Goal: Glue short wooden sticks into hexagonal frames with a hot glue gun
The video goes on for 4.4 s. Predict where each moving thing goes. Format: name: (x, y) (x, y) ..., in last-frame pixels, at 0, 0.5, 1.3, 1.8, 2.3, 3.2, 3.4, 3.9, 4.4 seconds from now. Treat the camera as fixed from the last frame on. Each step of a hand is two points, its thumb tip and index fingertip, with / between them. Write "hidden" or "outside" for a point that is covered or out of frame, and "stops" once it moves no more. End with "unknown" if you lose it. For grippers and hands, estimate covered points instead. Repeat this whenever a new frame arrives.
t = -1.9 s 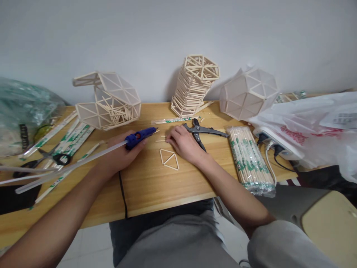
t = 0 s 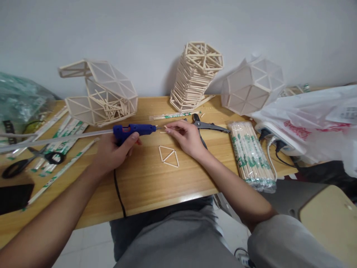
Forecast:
blue hot glue gun: (131, 132) (128, 128) (129, 129) (129, 129) (132, 131) (138, 135) stops
short wooden stick: (163, 129) (162, 126) (162, 128) (162, 128) (165, 129) (164, 168) stops
right hand: (164, 129)/(164, 128) (166, 128)/(162, 128) (163, 131)/(161, 131) (163, 131)/(161, 131) (164, 129)/(162, 130) (170, 175)/(166, 179) (169, 173)/(165, 177) (166, 173)/(161, 173) (169, 186)/(158, 180)

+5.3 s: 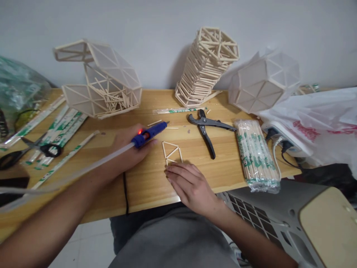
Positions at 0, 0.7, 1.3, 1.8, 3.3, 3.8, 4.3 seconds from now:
blue hot glue gun: (147, 135) (160, 140) (160, 141) (160, 141) (156, 139) (136, 128) (131, 125)
left hand: (156, 139)/(147, 138) (166, 149)/(160, 140) (170, 148)/(161, 140) (168, 148)/(160, 140) (164, 144)/(156, 139) (147, 129)/(137, 134) (139, 128)/(135, 137)
right hand: (170, 180)/(162, 176) (171, 180)/(164, 174) (172, 180)/(164, 174) (172, 180)/(163, 174) (170, 181)/(161, 175) (173, 135)/(168, 133) (172, 125)/(169, 126)

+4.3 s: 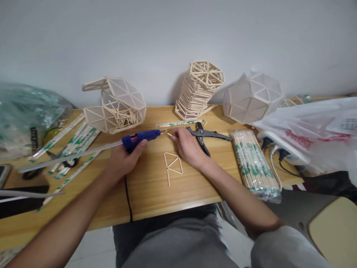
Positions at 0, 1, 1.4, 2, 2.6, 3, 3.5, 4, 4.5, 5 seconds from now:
blue hot glue gun: (138, 138) (139, 139) (140, 139) (139, 138) (135, 137) (126, 148) (120, 148) (119, 147) (119, 150) (119, 150)
short wooden stick: (170, 136) (170, 136) (170, 136) (170, 135) (175, 131) (175, 131) (173, 131) (172, 133) (172, 162) (175, 174)
short wooden stick: (162, 133) (162, 133) (162, 133) (162, 133) (161, 137) (162, 148) stops
left hand: (144, 141)/(140, 149) (146, 139)/(143, 151) (146, 139)/(142, 152) (146, 139)/(143, 151) (139, 132)/(136, 151) (133, 144)/(132, 161) (123, 148)/(114, 163) (122, 147)/(111, 161) (163, 175)/(160, 171) (170, 184)/(172, 182)
right hand: (173, 137)/(170, 138) (171, 137)/(167, 138) (171, 136)/(167, 137) (172, 136)/(167, 137) (176, 131)/(173, 134) (176, 132)/(172, 134) (175, 133)/(172, 135) (171, 135)/(169, 136) (171, 166)/(168, 165) (195, 168)/(189, 172)

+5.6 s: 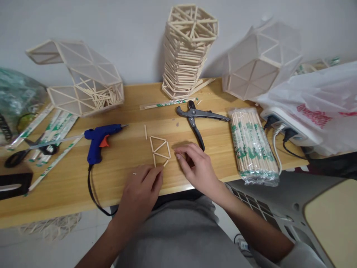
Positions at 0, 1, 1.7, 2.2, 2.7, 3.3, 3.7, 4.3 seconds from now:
left hand: (160, 172)/(164, 170) (162, 169)/(165, 168) (162, 168)/(165, 168) (150, 172)/(154, 167) (149, 172)/(156, 169) (149, 172)/(156, 168) (148, 171)/(156, 168) (97, 152)/(91, 150)
right hand: (179, 155)/(173, 154) (176, 159)/(168, 154) (175, 161)/(164, 154) (167, 169)/(158, 159) (163, 169)/(157, 163) (164, 170)/(157, 167) (164, 170)/(157, 166) (169, 164)/(162, 155)

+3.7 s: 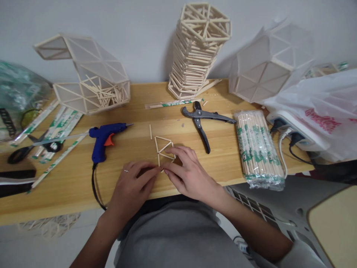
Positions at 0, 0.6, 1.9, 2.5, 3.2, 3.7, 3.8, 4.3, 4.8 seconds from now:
blue hot glue gun: (104, 135) (104, 135) (118, 181) (128, 189) (128, 188) (105, 179) (111, 169) (140, 156) (141, 157)
left hand: (153, 171)/(161, 169) (101, 151)/(96, 149) (128, 186)/(128, 186) (130, 191)/(129, 186) (132, 191)/(130, 185) (125, 184)/(124, 181) (132, 176)/(129, 173) (156, 163)/(149, 157) (158, 163)/(149, 158)
right hand: (169, 171)/(161, 167) (174, 165)/(168, 156) (170, 168)/(165, 164) (167, 173)/(161, 171) (168, 173)/(156, 167) (167, 171)/(159, 162) (167, 171)/(160, 159) stops

